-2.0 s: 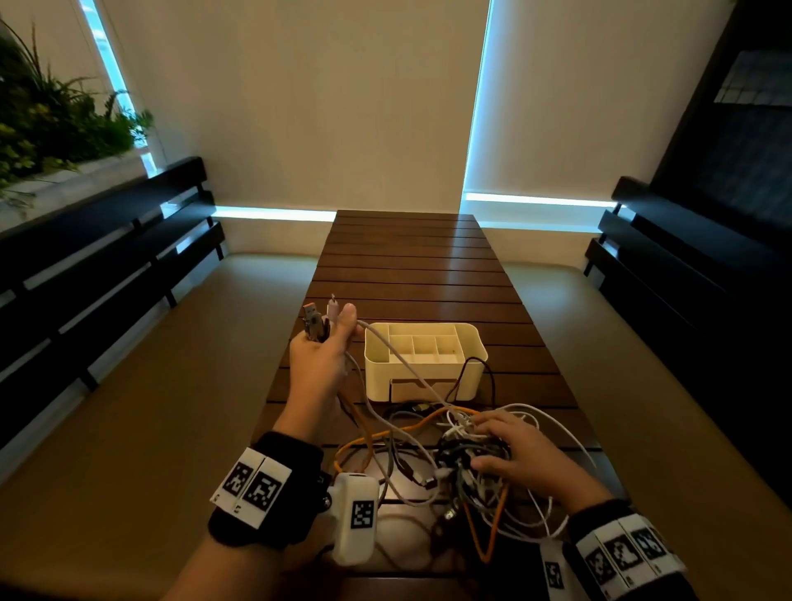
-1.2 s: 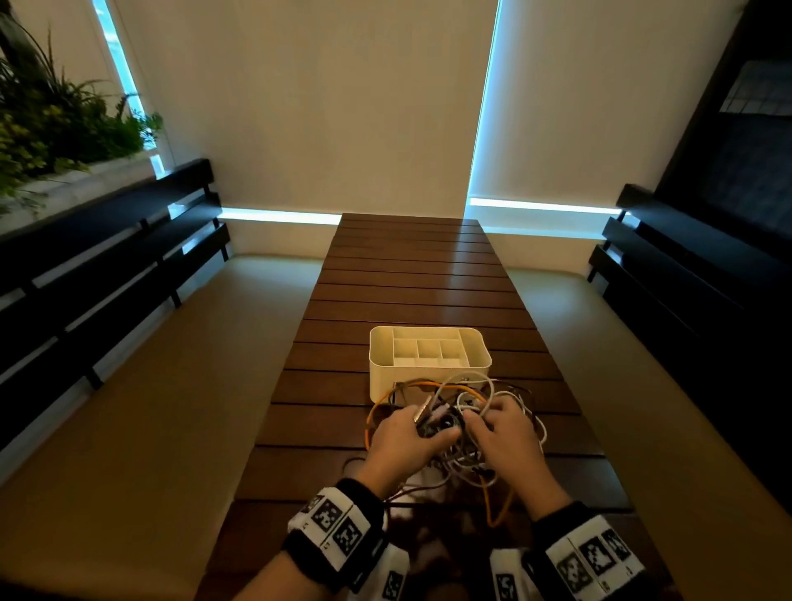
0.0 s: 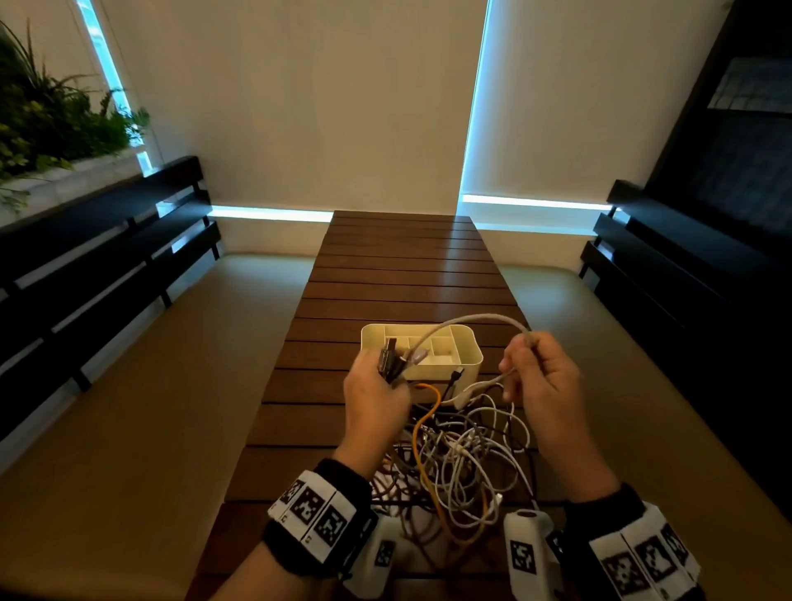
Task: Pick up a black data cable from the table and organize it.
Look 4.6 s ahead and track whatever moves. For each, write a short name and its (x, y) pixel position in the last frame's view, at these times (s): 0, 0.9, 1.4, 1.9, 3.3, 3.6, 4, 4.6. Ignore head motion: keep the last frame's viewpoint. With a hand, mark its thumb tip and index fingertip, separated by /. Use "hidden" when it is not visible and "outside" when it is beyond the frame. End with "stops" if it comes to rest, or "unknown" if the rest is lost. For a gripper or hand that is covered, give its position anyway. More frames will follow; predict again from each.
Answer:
bundle of thick orange, grey, cream and black cables: (415, 390) (351, 415) (387, 441) (374, 449) (399, 434) (403, 431) stops
tangle of thin white and black cables: (460, 461) (460, 461) (417, 457) (431, 463) (448, 484) stops
left hand: (404, 368)/(412, 355) (351, 344)/(363, 356) (398, 437)/(388, 458) (351, 452)/(349, 463) (402, 390)/(409, 412) (402, 385)/(411, 402) (410, 358)/(428, 380) (409, 351)/(423, 379)
right hand: (514, 340)/(501, 360) (407, 497)/(385, 491) (432, 384)/(428, 377) (469, 417)/(472, 422) (499, 411)/(497, 396) (528, 312)/(503, 322) (426, 404)/(408, 400) (414, 426)/(402, 424)

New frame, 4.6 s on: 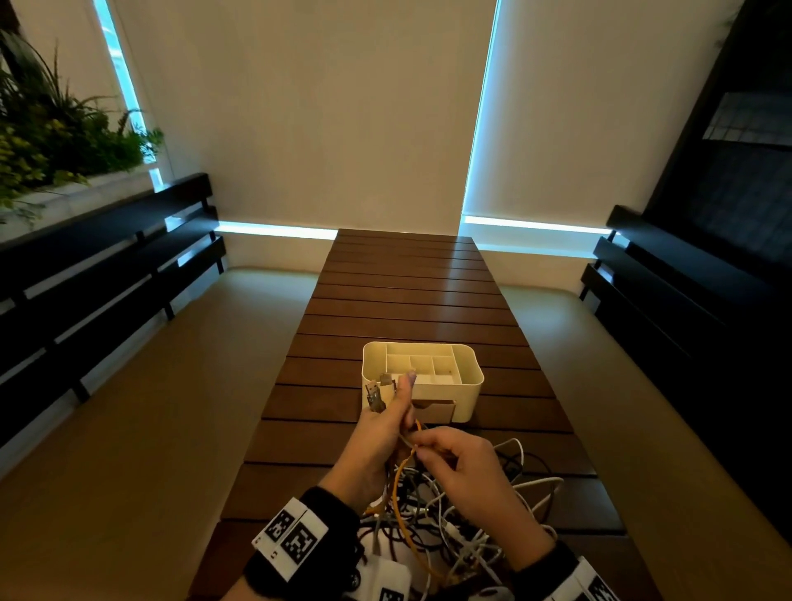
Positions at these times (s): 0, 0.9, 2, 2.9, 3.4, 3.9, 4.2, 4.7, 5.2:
bundle of thick orange, grey, cream and black cables: (405, 446) (408, 441) (443, 428) (410, 401) (443, 428) (450, 448) (425, 460) (395, 429) (364, 420)
tangle of thin white and black cables: (448, 511) (448, 511) (448, 511) (461, 487) (469, 489) (461, 506) (435, 514) stops
left hand: (411, 371)/(424, 399) (421, 381)/(425, 410) (488, 448)/(473, 433) (437, 364)/(438, 361) (482, 437)/(473, 423) (463, 471)/(463, 460) (405, 472)/(403, 474) (395, 426)/(394, 380) (367, 380)/(375, 356)
right hand: (415, 446)/(403, 444) (458, 421)/(473, 456) (468, 378)/(451, 387) (468, 435)/(462, 431) (476, 397)/(480, 413) (548, 355)/(530, 370) (568, 337)/(560, 346) (526, 360)/(522, 371) (518, 464)/(494, 441)

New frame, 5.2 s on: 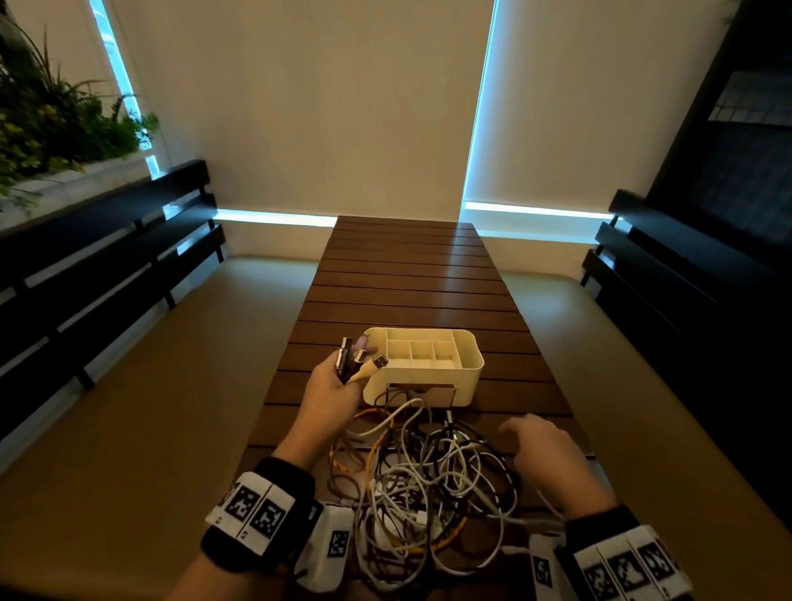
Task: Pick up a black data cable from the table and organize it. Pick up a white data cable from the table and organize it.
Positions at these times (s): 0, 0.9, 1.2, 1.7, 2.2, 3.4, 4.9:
bundle of thick orange, grey, cream and black cables: (365, 403) (300, 425) (337, 433) (357, 429) (391, 395) (419, 390) (436, 391)
tangle of thin white and black cables: (431, 489) (431, 489) (431, 489) (398, 483) (429, 441) (467, 506) (467, 506)
left hand: (368, 364)/(375, 339) (264, 322)/(288, 359) (335, 376)/(347, 399) (359, 388)/(357, 422) (415, 379)/(417, 384) (449, 362)/(462, 374) (467, 338)/(472, 355)
right hand: (517, 445)/(494, 423) (453, 445)/(442, 461) (457, 408)/(446, 407) (433, 417)/(435, 417) (455, 357)/(433, 364) (425, 410)/(440, 398) (446, 425)/(462, 420)

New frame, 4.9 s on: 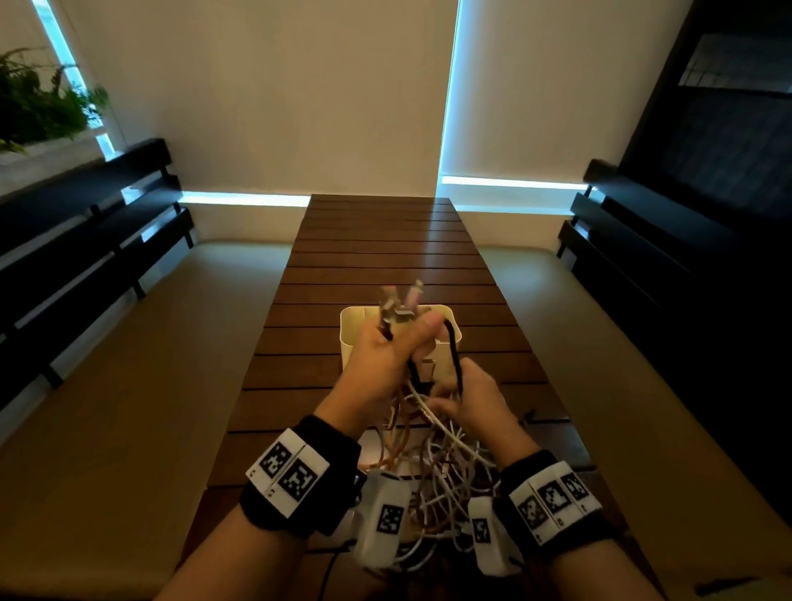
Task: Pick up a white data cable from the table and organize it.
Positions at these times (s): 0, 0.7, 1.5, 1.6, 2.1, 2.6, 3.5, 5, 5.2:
bundle of thick orange, grey, cream and black cables: (411, 366) (429, 368) (428, 377) (425, 372) (415, 352) (407, 342) (435, 377) (346, 380) (340, 371)
left hand: (437, 311)/(442, 328) (460, 380)/(443, 349) (435, 409)/(431, 385) (439, 392)/(433, 377) (438, 350)/(424, 329) (421, 319)/(393, 304) (452, 377)/(447, 373) (353, 310)/(367, 326) (361, 294)/(370, 314)
right hand: (424, 399)/(438, 393) (480, 322)/(468, 314) (493, 302)/(486, 283) (480, 303)/(473, 285) (428, 371)/(427, 394) (440, 444)/(447, 453) (456, 344)/(452, 353) (416, 395)/(402, 374) (410, 411)/(379, 329)

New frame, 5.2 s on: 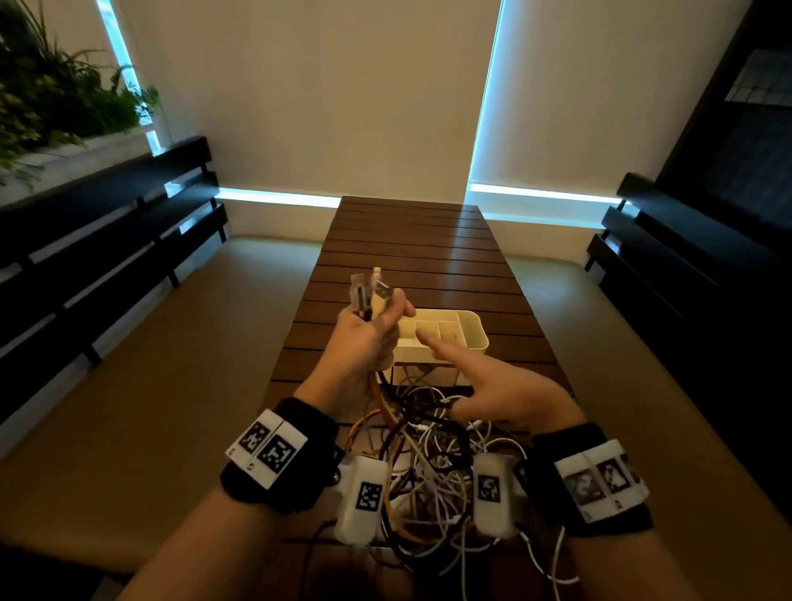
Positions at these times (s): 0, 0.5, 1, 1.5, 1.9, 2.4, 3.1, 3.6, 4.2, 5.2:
bundle of thick orange, grey, cream and black cables: (377, 366) (353, 358) (403, 354) (359, 283) (382, 300) (402, 337) (432, 312) (435, 300) (367, 271) (410, 275)
left hand: (402, 293)/(409, 313) (359, 247)/(367, 265) (418, 373)/(407, 377) (347, 245)/(353, 244) (378, 343)/(342, 337) (410, 404)/(403, 374) (449, 302)/(459, 309) (437, 277)/(447, 285) (339, 237)/(355, 242) (421, 252)/(432, 262)
right hand: (442, 411)/(414, 329) (418, 395)/(418, 407) (418, 363)/(405, 363) (424, 369)/(427, 373) (459, 328)/(461, 353) (474, 349)/(482, 363) (432, 331)/(440, 318) (452, 323)/(443, 323) (484, 394)/(487, 394) (421, 333)/(415, 334)

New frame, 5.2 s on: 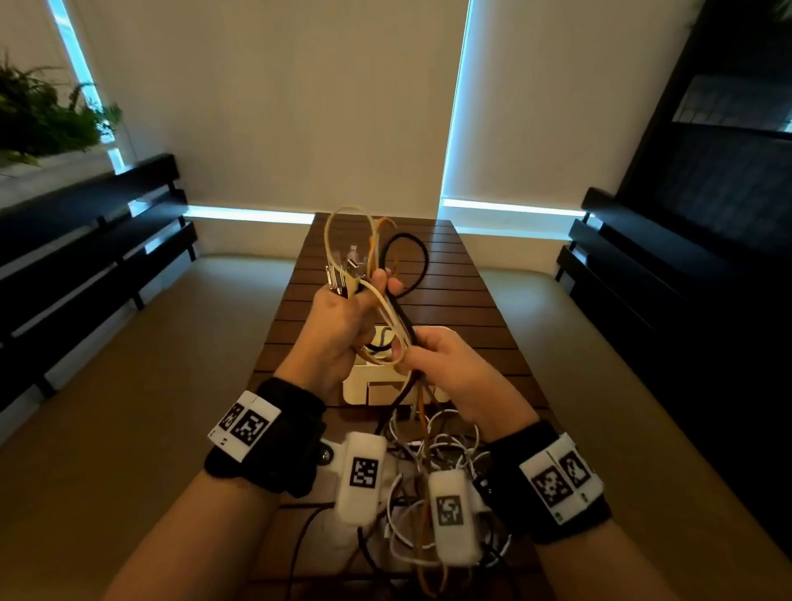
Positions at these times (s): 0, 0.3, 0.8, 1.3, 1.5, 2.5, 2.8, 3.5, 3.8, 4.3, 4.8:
bundle of thick orange, grey, cream and black cables: (377, 297) (377, 303) (301, 249) (417, 370) (421, 369) (267, 205) (323, 288) (311, 398) (355, 441) (344, 445) (354, 442)
tangle of thin white and black cables: (433, 468) (433, 468) (433, 468) (433, 468) (433, 468) (440, 486) (438, 484) (446, 471) (456, 461) (453, 472) (462, 472)
left hand: (388, 274)/(399, 284) (379, 283)/(392, 291) (296, 222)/(302, 228) (432, 397)/(437, 369) (430, 401)/(423, 383) (254, 180)/(255, 188) (317, 265)/(319, 276) (322, 379)/(304, 402) (388, 473)/(370, 444) (356, 447)/(331, 419) (368, 446)/(340, 417)
right hand: (391, 356)/(385, 357) (411, 403)/(412, 404) (433, 398)/(439, 415) (412, 381)/(396, 362) (412, 380)/(401, 373) (450, 461)/(452, 467) (453, 455)/(454, 460) (480, 419)/(477, 427) (396, 446)/(392, 449) (378, 465)/(388, 480) (389, 528)/(398, 515)

